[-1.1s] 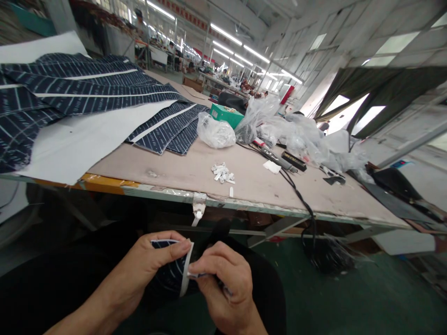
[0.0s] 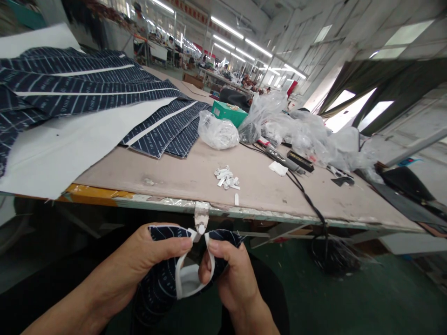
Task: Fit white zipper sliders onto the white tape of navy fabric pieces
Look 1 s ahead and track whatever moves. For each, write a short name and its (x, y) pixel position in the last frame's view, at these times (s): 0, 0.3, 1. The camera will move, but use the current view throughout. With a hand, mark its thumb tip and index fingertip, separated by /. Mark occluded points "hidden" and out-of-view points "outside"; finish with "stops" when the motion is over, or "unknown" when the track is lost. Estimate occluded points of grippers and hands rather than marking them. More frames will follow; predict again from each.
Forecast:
right hand: (208, 242)/(209, 257) (209, 240)/(209, 253) (205, 236)/(207, 246)

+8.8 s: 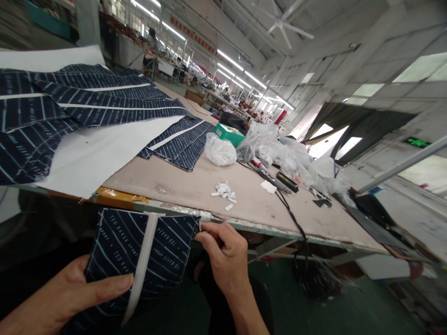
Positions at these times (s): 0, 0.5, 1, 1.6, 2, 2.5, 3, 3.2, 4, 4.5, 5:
navy patterned fabric piece with white zipper tape: hidden (177, 285) (171, 297) (167, 287) (169, 291) (159, 302) (158, 305) (158, 305) (160, 298) (166, 291) (165, 299)
right hand: (204, 231)/(199, 229) (203, 269)/(205, 267) (210, 271)/(207, 273) (202, 281)/(205, 272) (215, 267)/(207, 266) (212, 258)/(209, 277) (212, 254)/(212, 271) (211, 253)/(213, 271) (210, 247)/(209, 253) (207, 245)/(204, 245) (209, 251)/(210, 261)

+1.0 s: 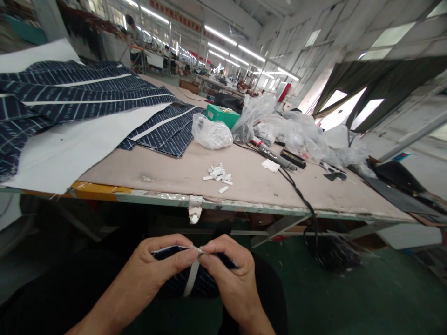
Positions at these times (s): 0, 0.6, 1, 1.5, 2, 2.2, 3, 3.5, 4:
navy patterned fabric piece with white zipper tape: (190, 277) (185, 269) (188, 272) (179, 282) (179, 284) (179, 284) (180, 279) (185, 273) (184, 279)
left hand: (202, 248)/(196, 263) (191, 244)/(190, 255) (188, 233)/(188, 245) (189, 223)/(191, 232) (189, 226)/(191, 228) (191, 222)/(192, 230) (196, 219)/(191, 231) (197, 225)/(192, 227) (193, 222)/(193, 227)
right hand: (201, 255)/(197, 257) (190, 265)/(195, 255) (203, 250)/(196, 250) (201, 241)/(200, 261) (202, 237)/(203, 255) (202, 236)/(204, 254) (199, 231)/(200, 237) (196, 229)/(194, 229) (199, 235)/(201, 245)

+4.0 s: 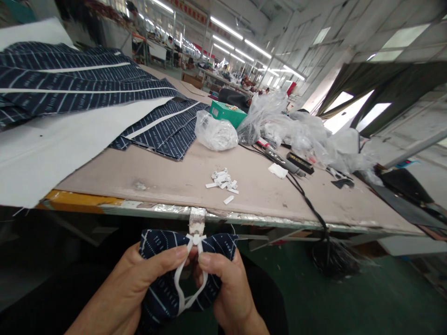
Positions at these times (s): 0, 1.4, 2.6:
navy patterned fabric piece with white zipper tape: (180, 283) outside outside
left hand: (194, 244)/(194, 246) (167, 247)/(158, 275) (50, 237)/(48, 253)
right hand: (201, 260)/(203, 272) (197, 262)/(195, 282) outside/(168, 329)

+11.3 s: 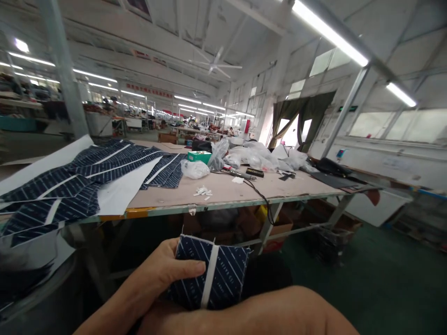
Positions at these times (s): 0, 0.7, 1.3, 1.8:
navy patterned fabric piece with white zipper tape: (210, 274) (222, 279) (223, 250) (223, 233)
left hand: (213, 267)/(214, 250) (223, 265)/(220, 259) unknown

